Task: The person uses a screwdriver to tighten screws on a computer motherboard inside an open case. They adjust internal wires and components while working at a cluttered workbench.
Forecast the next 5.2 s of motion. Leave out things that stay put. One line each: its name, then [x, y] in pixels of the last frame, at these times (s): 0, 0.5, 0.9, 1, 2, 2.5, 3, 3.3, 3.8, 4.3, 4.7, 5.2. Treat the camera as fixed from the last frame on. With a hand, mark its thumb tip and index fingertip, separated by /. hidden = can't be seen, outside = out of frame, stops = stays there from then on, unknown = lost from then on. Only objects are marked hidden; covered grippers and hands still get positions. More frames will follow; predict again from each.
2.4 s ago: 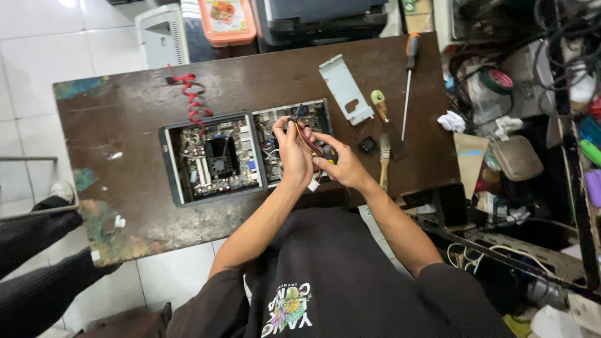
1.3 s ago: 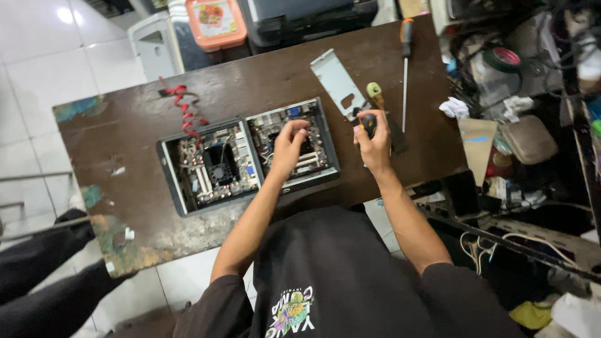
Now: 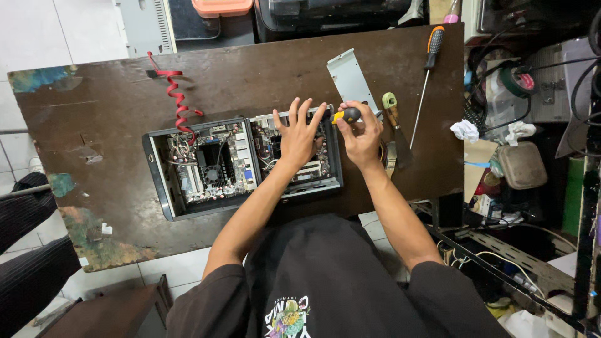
black and yellow screwdriver: [347, 115] [346, 118] [340, 118] [342, 121] [346, 118] [332, 125] [325, 120] [319, 120] [313, 116] [328, 125] [329, 125] [333, 123]
left hand: [319, 141]/[323, 106] [319, 141]/[324, 105] [321, 135]/[324, 107] [325, 129]/[327, 109] [337, 129]/[357, 116] [345, 132]/[335, 123] [340, 131]/[343, 104] [330, 133]/[336, 118] [327, 123]/[321, 106] [341, 131]/[330, 119] [339, 130]/[341, 119] [349, 129]/[349, 120]
right hand: [338, 117]/[346, 104] [338, 120]/[346, 106] [331, 120]/[341, 107] [332, 122]/[344, 113] [349, 126]/[346, 118] [334, 130]/[338, 117] [336, 128]/[338, 118] [326, 125]/[322, 120] [318, 118]/[319, 106] [332, 134]/[334, 127] [339, 130]/[338, 119] [350, 127]/[344, 119]

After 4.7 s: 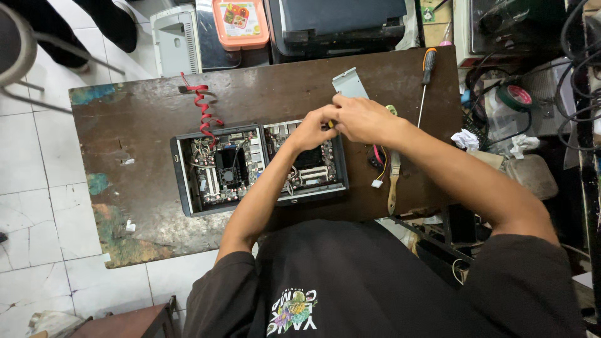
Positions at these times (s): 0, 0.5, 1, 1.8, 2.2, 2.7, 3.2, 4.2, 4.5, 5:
black and yellow screwdriver: [330, 124] [333, 122] [335, 124] [333, 125] [328, 120] [332, 116] [331, 120] [327, 122] [331, 111] [332, 122]
left hand: [340, 132]/[341, 122] [348, 130]/[349, 122] [345, 132]/[349, 120] [342, 131]/[340, 124] [338, 134]/[346, 121] [344, 130]/[338, 114] [331, 134]/[326, 129] [333, 135]/[328, 130] [339, 125]/[323, 116] [342, 133]/[341, 120]
right hand: [338, 128]/[337, 118] [348, 125]/[342, 118] [346, 127]/[340, 118] [336, 119]/[345, 115] [340, 134]/[336, 132] [331, 117]/[344, 111] [332, 134]/[332, 124] [353, 135]/[340, 135] [327, 122]/[337, 105] [343, 130]/[338, 115]

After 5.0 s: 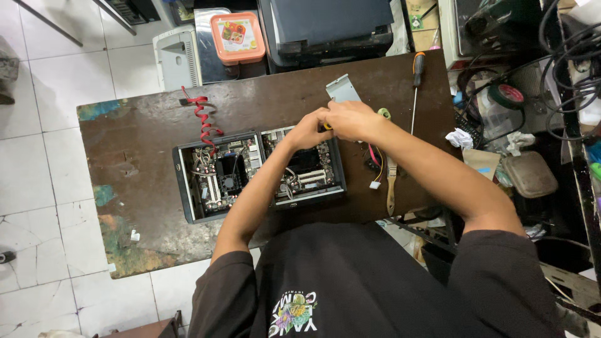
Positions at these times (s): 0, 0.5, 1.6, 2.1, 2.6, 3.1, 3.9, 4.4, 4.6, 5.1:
left hand: [337, 136]/[335, 123] [342, 132]/[348, 128] [331, 137]/[331, 131] stops

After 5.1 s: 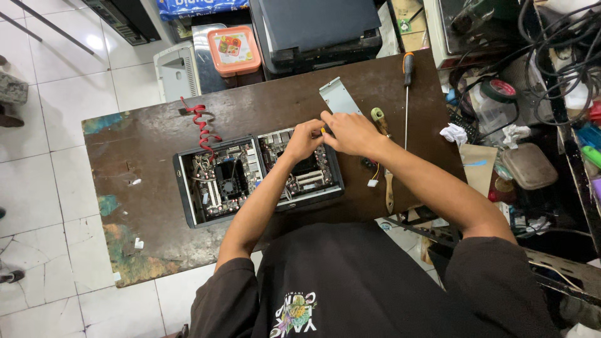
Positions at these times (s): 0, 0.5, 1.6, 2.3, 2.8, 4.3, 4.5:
black and yellow screwdriver: [324, 130] [324, 130] [363, 127] [331, 144] stops
left hand: [327, 137]/[328, 131] [327, 137]/[329, 130] [354, 134]/[358, 133] [330, 151]/[325, 152] [330, 151]/[328, 151] stops
right hand: [325, 136]/[330, 126] [326, 135]/[329, 126] [355, 136]/[362, 122] [326, 151]/[331, 137] stops

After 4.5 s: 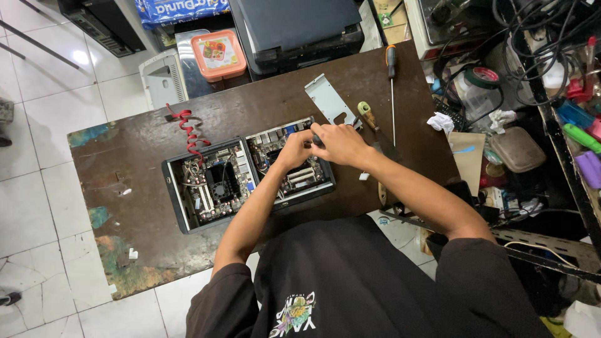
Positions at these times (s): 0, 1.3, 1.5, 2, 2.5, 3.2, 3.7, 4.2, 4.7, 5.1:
black and yellow screwdriver: [317, 140] [317, 139] [317, 139] [318, 139] [317, 139] [317, 139] [317, 138] [318, 136] [331, 138] [324, 139]
right hand: [313, 146]/[318, 135] [312, 144]/[317, 135] [312, 144]/[316, 135] [312, 144]/[317, 135] [313, 145]/[317, 136] [312, 144]/[316, 136] [312, 144]/[316, 134] [313, 143]/[318, 130] [326, 146]/[331, 133] [319, 147]/[324, 134]

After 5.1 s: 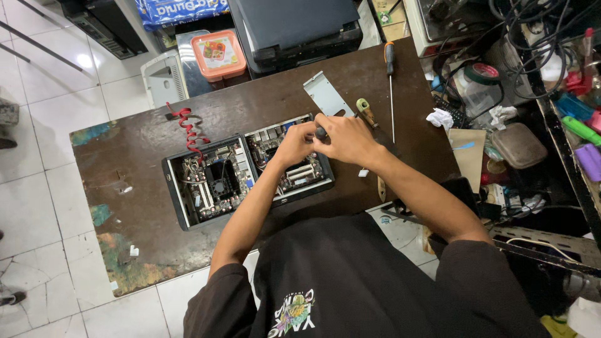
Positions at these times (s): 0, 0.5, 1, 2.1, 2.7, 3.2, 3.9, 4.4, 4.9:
black and yellow screwdriver: [321, 134] [319, 153] [323, 163] [324, 166] stops
left hand: [324, 142]/[319, 141] [319, 163]/[315, 163] [326, 173]/[324, 170] [327, 175]/[324, 174] [328, 177]/[323, 173] [328, 177]/[333, 170] [330, 179]/[336, 173] [334, 180]/[330, 167] [333, 180]/[336, 173]
right hand: [316, 142]/[321, 129] [313, 160]/[319, 149] [319, 170]/[324, 159] [320, 173]/[325, 161] [320, 173]/[325, 162] [329, 178]/[330, 165] [338, 177]/[336, 173] [331, 173]/[336, 164] [346, 177]/[339, 180]

